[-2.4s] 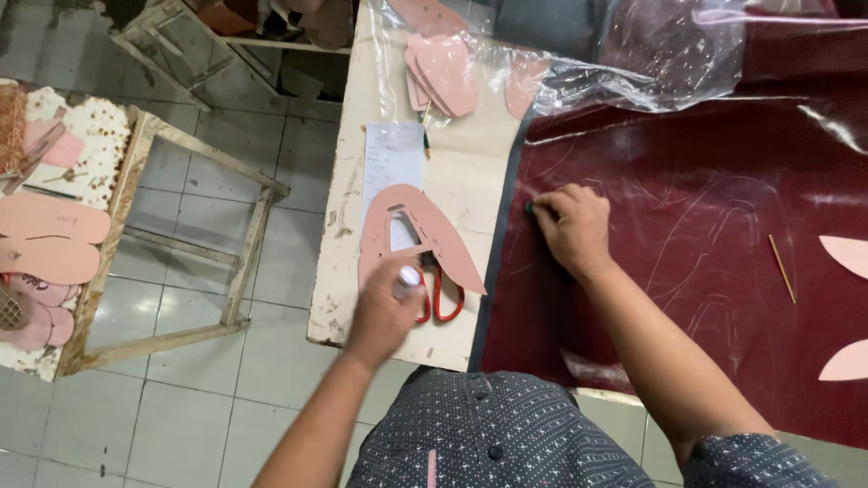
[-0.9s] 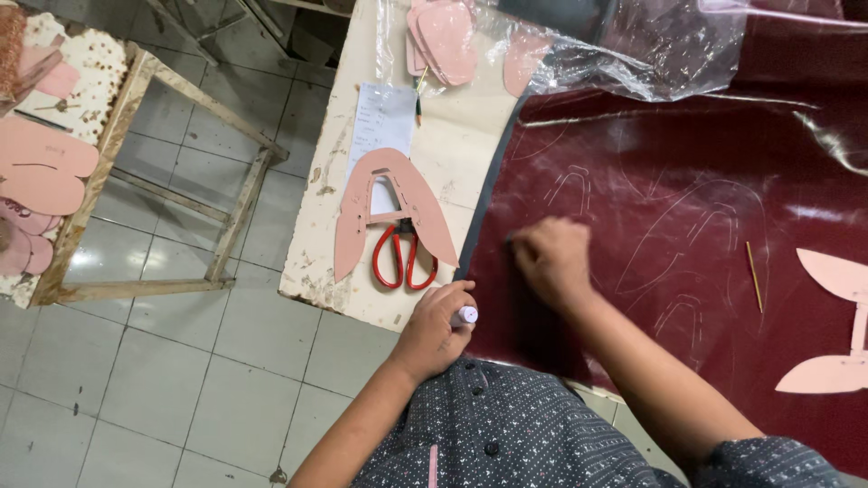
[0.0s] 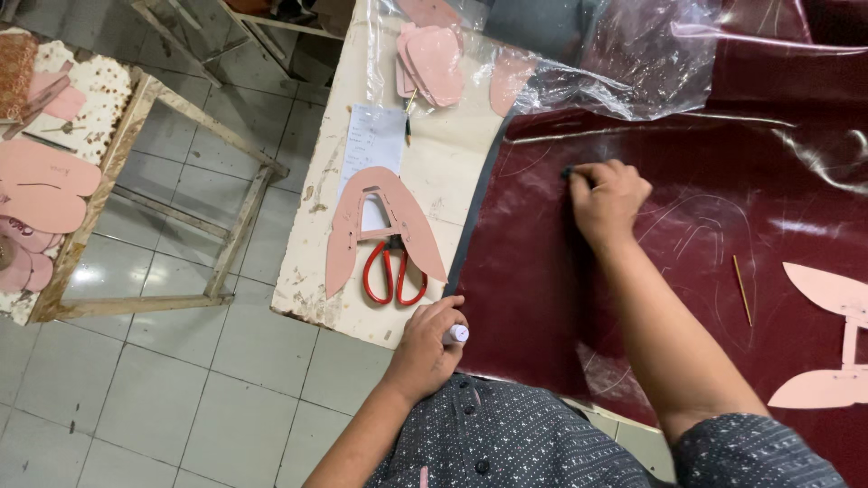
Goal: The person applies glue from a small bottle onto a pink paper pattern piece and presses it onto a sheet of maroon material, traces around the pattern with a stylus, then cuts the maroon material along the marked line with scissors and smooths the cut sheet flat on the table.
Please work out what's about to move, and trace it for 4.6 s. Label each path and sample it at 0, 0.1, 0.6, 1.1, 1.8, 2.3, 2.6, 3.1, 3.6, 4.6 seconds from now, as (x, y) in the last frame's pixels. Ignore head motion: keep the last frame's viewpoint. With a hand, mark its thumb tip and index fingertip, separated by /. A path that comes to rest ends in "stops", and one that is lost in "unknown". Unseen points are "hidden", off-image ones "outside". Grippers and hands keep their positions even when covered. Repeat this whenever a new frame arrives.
small green cloth wad: (567, 174) (532, 205) (563, 190) (578, 186) (584, 199) (567, 270) (572, 249) (572, 285) (580, 300) (478, 286)
left hand: (457, 340)/(461, 327) (458, 339)/(461, 326) (457, 342)/(460, 329) (456, 350)/(461, 336) (468, 348)/(470, 335) (481, 353)/(480, 338) (488, 354)/(487, 338) (490, 349)/(487, 335) (488, 343)/(486, 329) (460, 373)/(460, 342)
right hand: (569, 178)/(571, 177) (546, 203)/(546, 198) (566, 193)/(567, 194) (583, 193)/(585, 191) (598, 213)/(599, 206) (596, 281)/(591, 274) (602, 272)/(599, 255) (599, 301)/(598, 294) (603, 310)/(606, 304) (492, 308)/(494, 305)

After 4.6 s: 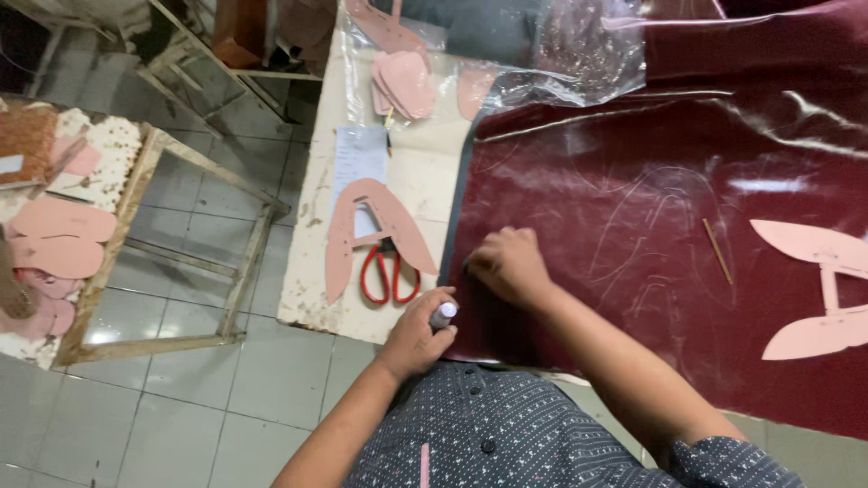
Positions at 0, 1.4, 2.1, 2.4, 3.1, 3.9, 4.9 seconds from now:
pink A-shaped paper pattern: (372, 239) (365, 235) (356, 231) (349, 230) (336, 234) (505, 239) (522, 207)
small glue bottle with lilac cap: (443, 314) (410, 163) stops
small green cloth wad: (468, 267) (500, 147) (500, 147) (500, 147) (683, 160) (409, 124) (409, 124)
thin golden stylus: (717, 251) (714, 221) (554, 242) (541, 188) hidden hidden hidden
left hand: (452, 327)/(449, 298) (336, 261)/(297, 233) (345, 261)/(293, 238) (355, 262)/(301, 253) (349, 249)/(317, 247) (466, 220)/(460, 204) (468, 229)/(463, 208)
right hand: (475, 264)/(475, 261) (687, 234)/(715, 221) (548, 244)/(546, 238) (546, 189)/(544, 153) (687, 146)/(695, 146) (554, 207)/(550, 201) (582, 233)/(586, 213)

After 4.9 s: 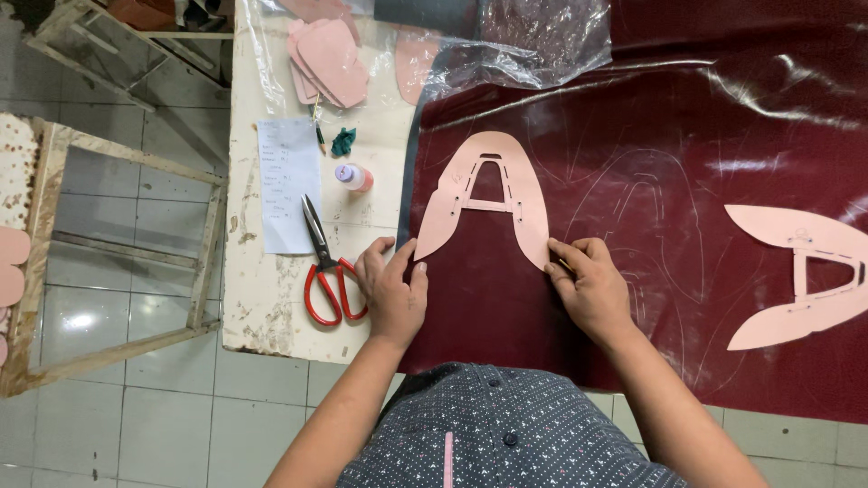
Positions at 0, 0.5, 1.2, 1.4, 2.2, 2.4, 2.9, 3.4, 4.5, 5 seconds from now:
thin golden stylus: hidden (561, 271) (588, 267) (582, 272) (566, 285) (567, 283) (563, 278) (576, 276) (566, 279) (565, 279)
left hand: (421, 269)/(414, 245) (419, 268)/(417, 254) (413, 270)/(407, 252) (417, 268)/(414, 252) (417, 267)/(413, 251) (417, 264)/(414, 249) (400, 266)/(398, 249) (412, 270)/(413, 253) stops
right hand: (548, 267)/(552, 243) (552, 276)/(553, 252) (572, 263)/(569, 250) (571, 267)/(564, 253) (557, 281)/(551, 260) (559, 281)/(551, 258) (555, 277)/(549, 257) (572, 277)/(554, 257) (554, 283)/(552, 258) (554, 283)/(550, 258)

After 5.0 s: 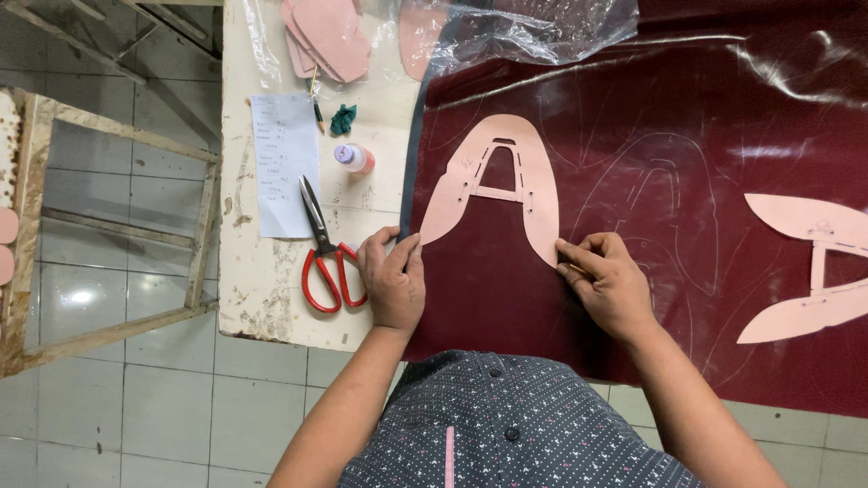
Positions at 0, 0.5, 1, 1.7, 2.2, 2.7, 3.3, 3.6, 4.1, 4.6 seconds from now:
thin golden stylus: (572, 267) (571, 267) (572, 268) (601, 242) (425, 225) (412, 214) (483, 114) (543, 147) (585, 277) (574, 284)
left hand: (418, 251)/(418, 238) (417, 250)/(417, 239) (433, 250)/(438, 234) (528, 273)/(539, 229) (518, 267)/(502, 222) (518, 259)/(510, 222) (521, 268)/(533, 222) (524, 271)/(535, 224) (529, 278)/(542, 230) (524, 279)/(532, 220)
right hand: (561, 271)/(558, 244) (560, 270)/(557, 244) (562, 270)/(558, 244) (611, 211)/(605, 218) (419, 238)/(420, 233) (409, 227)/(412, 225) (485, 106)/(487, 104) (546, 142)/(550, 139) (580, 280)/(580, 271) (576, 289)/(576, 281)

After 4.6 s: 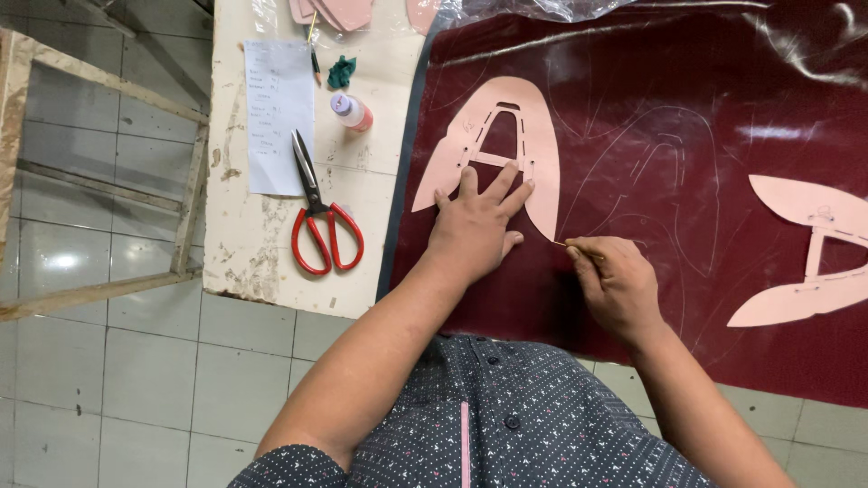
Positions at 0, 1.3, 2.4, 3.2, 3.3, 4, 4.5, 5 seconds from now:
pink A-shaped paper pattern: (495, 160) (489, 152) (487, 135) (497, 150) (499, 148) (494, 150) (500, 150) (475, 142)
thin golden stylus: (570, 247) (538, 145) (490, 148) (509, 160) (493, 168) (419, 192) (528, 155) (484, 114)
left hand: (519, 242)/(530, 180) (488, 211)/(512, 170) (490, 220)/(496, 190) (457, 162)/(483, 141) (458, 153)/(483, 137) (454, 143)/(483, 134) (463, 183)/(490, 151) (473, 206)/(492, 156)
right hand: (571, 252)/(572, 244) (524, 148)/(530, 144) (479, 153)/(480, 144) (505, 168)/(503, 164) (485, 173)/(485, 163) (423, 205)/(421, 197) (536, 141)/(524, 150) (477, 121)/(483, 113)

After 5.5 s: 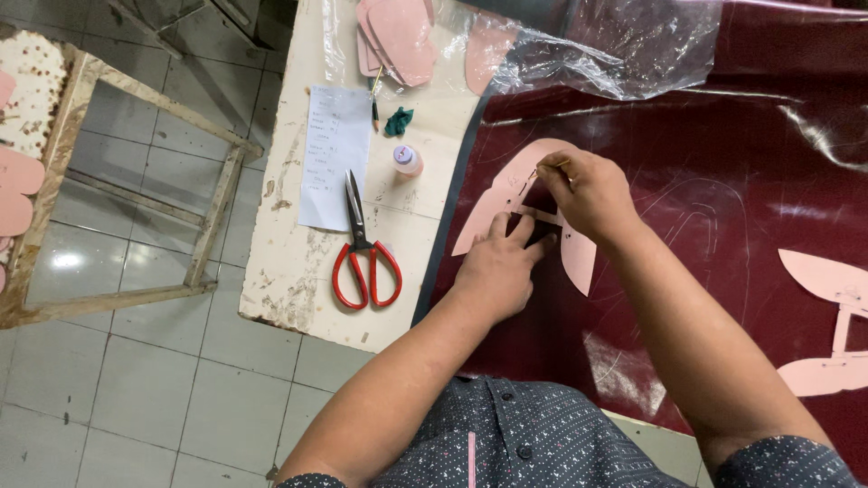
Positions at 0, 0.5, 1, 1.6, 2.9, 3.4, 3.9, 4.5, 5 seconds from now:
pink A-shaped paper pattern: (537, 213) (536, 214) (535, 214) (536, 214) (534, 213) (540, 214) (539, 188) (529, 208) (498, 275)
thin golden stylus: (553, 168) (566, 164) (593, 169) (590, 201) (600, 234) (586, 223) (533, 208) (546, 259) (557, 303)
left hand: (521, 277)/(551, 238) (518, 274)/(550, 238) (517, 279)/(550, 236) (524, 286)/(549, 229) (531, 283)/(546, 221) (539, 288)/(549, 225) (550, 294)/(549, 238) (539, 287)/(539, 238) (453, 279)/(458, 250)
right hand: (543, 170)/(547, 163) (553, 160)/(557, 153) (580, 168)/(583, 165) (576, 202)/(581, 196) (583, 233)/(587, 229) (573, 224)/(578, 218) (531, 211)/(528, 202) (545, 212)/(545, 208) (556, 307)/(536, 306)

